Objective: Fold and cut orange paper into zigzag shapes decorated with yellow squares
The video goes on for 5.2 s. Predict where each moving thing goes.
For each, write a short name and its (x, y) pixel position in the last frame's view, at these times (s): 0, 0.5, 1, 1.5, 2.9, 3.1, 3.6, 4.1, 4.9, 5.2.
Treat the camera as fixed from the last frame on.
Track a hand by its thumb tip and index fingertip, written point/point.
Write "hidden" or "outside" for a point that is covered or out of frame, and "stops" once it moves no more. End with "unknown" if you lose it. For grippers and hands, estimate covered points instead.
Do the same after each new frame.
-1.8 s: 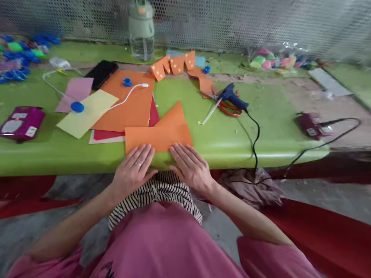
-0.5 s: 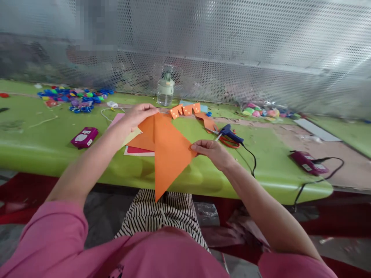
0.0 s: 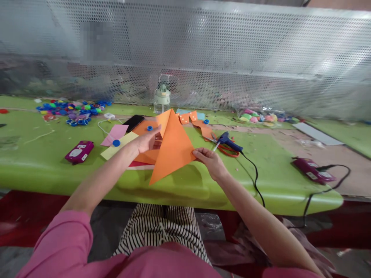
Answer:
folded orange paper sheet: (172, 148) (184, 166) (198, 149) (177, 161) (178, 158) (180, 161) (179, 167) (180, 192) (176, 167) (174, 170)
small metal craft knife: hidden hidden hidden hidden hidden (224, 117) (209, 165) (197, 174) (184, 143) (196, 169)
left hand: (163, 122)/(163, 135) (187, 157)/(181, 159) (167, 172)/(166, 178) (164, 154)/(164, 147) (173, 194)/(176, 175) (170, 185)/(178, 179) (151, 165)/(160, 174) (162, 186)/(174, 180) (173, 167)/(177, 156) (172, 163)/(172, 162)
right hand: (192, 151)/(193, 154) (188, 140)/(185, 141) (209, 121)/(209, 124) (180, 179)/(172, 176) unknown

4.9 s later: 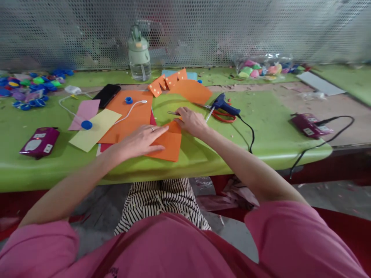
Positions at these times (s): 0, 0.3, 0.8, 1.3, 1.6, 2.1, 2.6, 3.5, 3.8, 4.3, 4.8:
folded orange paper sheet: (166, 143) (164, 147) (164, 145) (164, 141) (165, 136) (165, 136) (165, 136) (163, 134) (162, 134) (161, 135) (164, 131)
small metal craft knife: (174, 114) (189, 141) (185, 155) (183, 152) (183, 146) (182, 149) (180, 150) (182, 143) (180, 144) (173, 147) (172, 144)
left hand: (162, 144)/(165, 131) (161, 139)/(161, 138) (161, 138)/(160, 137) (164, 138)/(172, 137) (169, 140)/(175, 136) (168, 143)/(176, 136) (168, 143)/(176, 136) (163, 143)/(172, 131) (163, 142)/(172, 131) (160, 140)/(171, 131) (165, 135)/(172, 125)
right hand: (177, 117)/(175, 114) (192, 142)/(186, 141) (186, 155)/(184, 155) (189, 153)/(183, 148) (189, 145)/(185, 144) (190, 148)/(185, 148) (188, 149)/(184, 149) (190, 142)/(187, 144) (188, 144)/(184, 146) (182, 146)/(178, 147) (179, 143)/(174, 144)

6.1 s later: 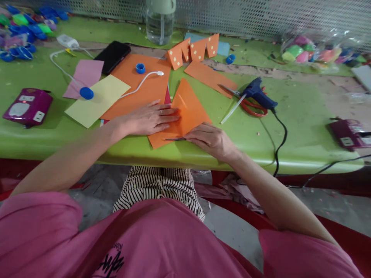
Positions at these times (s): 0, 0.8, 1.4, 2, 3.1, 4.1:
folded orange paper sheet: (184, 116) (185, 115) (184, 115) (185, 115) (182, 116) (192, 136)
small metal craft knife: (177, 139) (172, 144) (164, 146) (170, 155) (224, 88) (224, 88)
orange paper offcut strip: hidden hidden hidden hidden (194, 133) (109, 69)
left hand: (169, 125)/(179, 118) (169, 125)/(179, 117) (170, 124)/(180, 118) (169, 124)/(179, 117) (174, 123)/(179, 115) (187, 150)/(180, 139)
right hand: (189, 140)/(184, 139) (181, 145)/(175, 144) (175, 147)/(169, 146) (179, 153)/(176, 151) (201, 141)/(200, 132) (211, 111)/(206, 104)

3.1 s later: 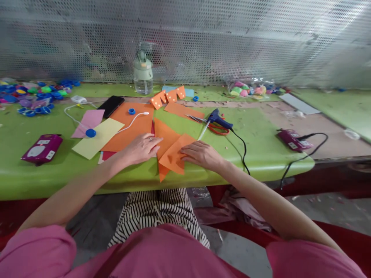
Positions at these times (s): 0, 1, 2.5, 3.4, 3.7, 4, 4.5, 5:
folded orange paper sheet: (165, 141) (174, 156) (167, 150) stops
orange paper offcut strip: (177, 154) (107, 114) stops
left hand: (159, 147)/(162, 141) (172, 168)/(165, 159) (158, 165)/(156, 164) (161, 158)/(158, 160) (156, 158)/(153, 161) (149, 158)/(145, 161) (145, 159)/(139, 162) (143, 159)/(137, 162)
right hand: (181, 159)/(180, 152) (183, 136)/(180, 131) (176, 165)/(174, 163) (174, 158)/(178, 161) (178, 158)/(183, 161) (185, 157)/(191, 160) (191, 156)/(198, 161) (193, 159)/(196, 160)

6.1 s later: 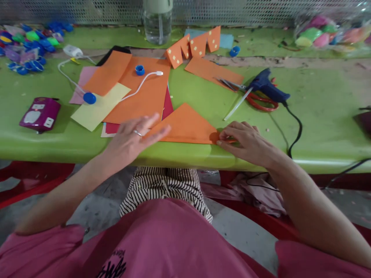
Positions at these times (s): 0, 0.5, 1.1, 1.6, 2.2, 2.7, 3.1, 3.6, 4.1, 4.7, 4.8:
left hand: (141, 137)/(159, 126) (163, 146)/(171, 144) (189, 170)/(192, 141) (186, 171)/(192, 141) (182, 169)/(173, 134) (151, 160)/(134, 130) (194, 171)/(188, 136) (188, 161)/(191, 135) (160, 138)/(157, 140) (140, 138)/(139, 140) (139, 139)/(138, 140)
right hand: (217, 141)/(220, 142) (216, 141)/(220, 142) (222, 142)/(224, 144) (240, 144)/(234, 136) (192, 157)/(189, 137) (188, 157)/(189, 139) (191, 160)/(195, 138) (233, 149)/(231, 135) (220, 144)/(219, 145) (217, 143)/(218, 142) (217, 143)/(218, 140)

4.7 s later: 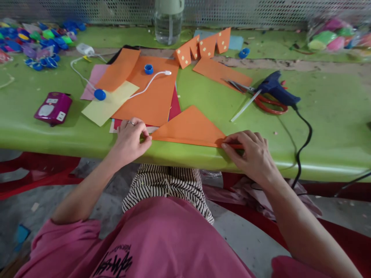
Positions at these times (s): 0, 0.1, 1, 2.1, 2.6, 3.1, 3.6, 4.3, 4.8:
folded orange paper sheet: (191, 128) (191, 128) (192, 128) (189, 136) (186, 132) (186, 130) stops
left hand: (147, 136)/(145, 137) (145, 136)/(145, 137) (196, 175)/(192, 141) (173, 153)/(180, 150) (173, 147)/(176, 145) (163, 138)/(160, 142) (145, 137)/(140, 139) (189, 163)/(192, 140) (191, 169)/(193, 141)
right hand: (223, 143)/(224, 143) (223, 144)/(224, 141) (222, 143)/(222, 137) (210, 157)/(201, 153) (206, 148)/(202, 147) (204, 142)/(207, 146) (202, 142)/(208, 143) (202, 145)/(192, 142) (214, 140)/(218, 145)

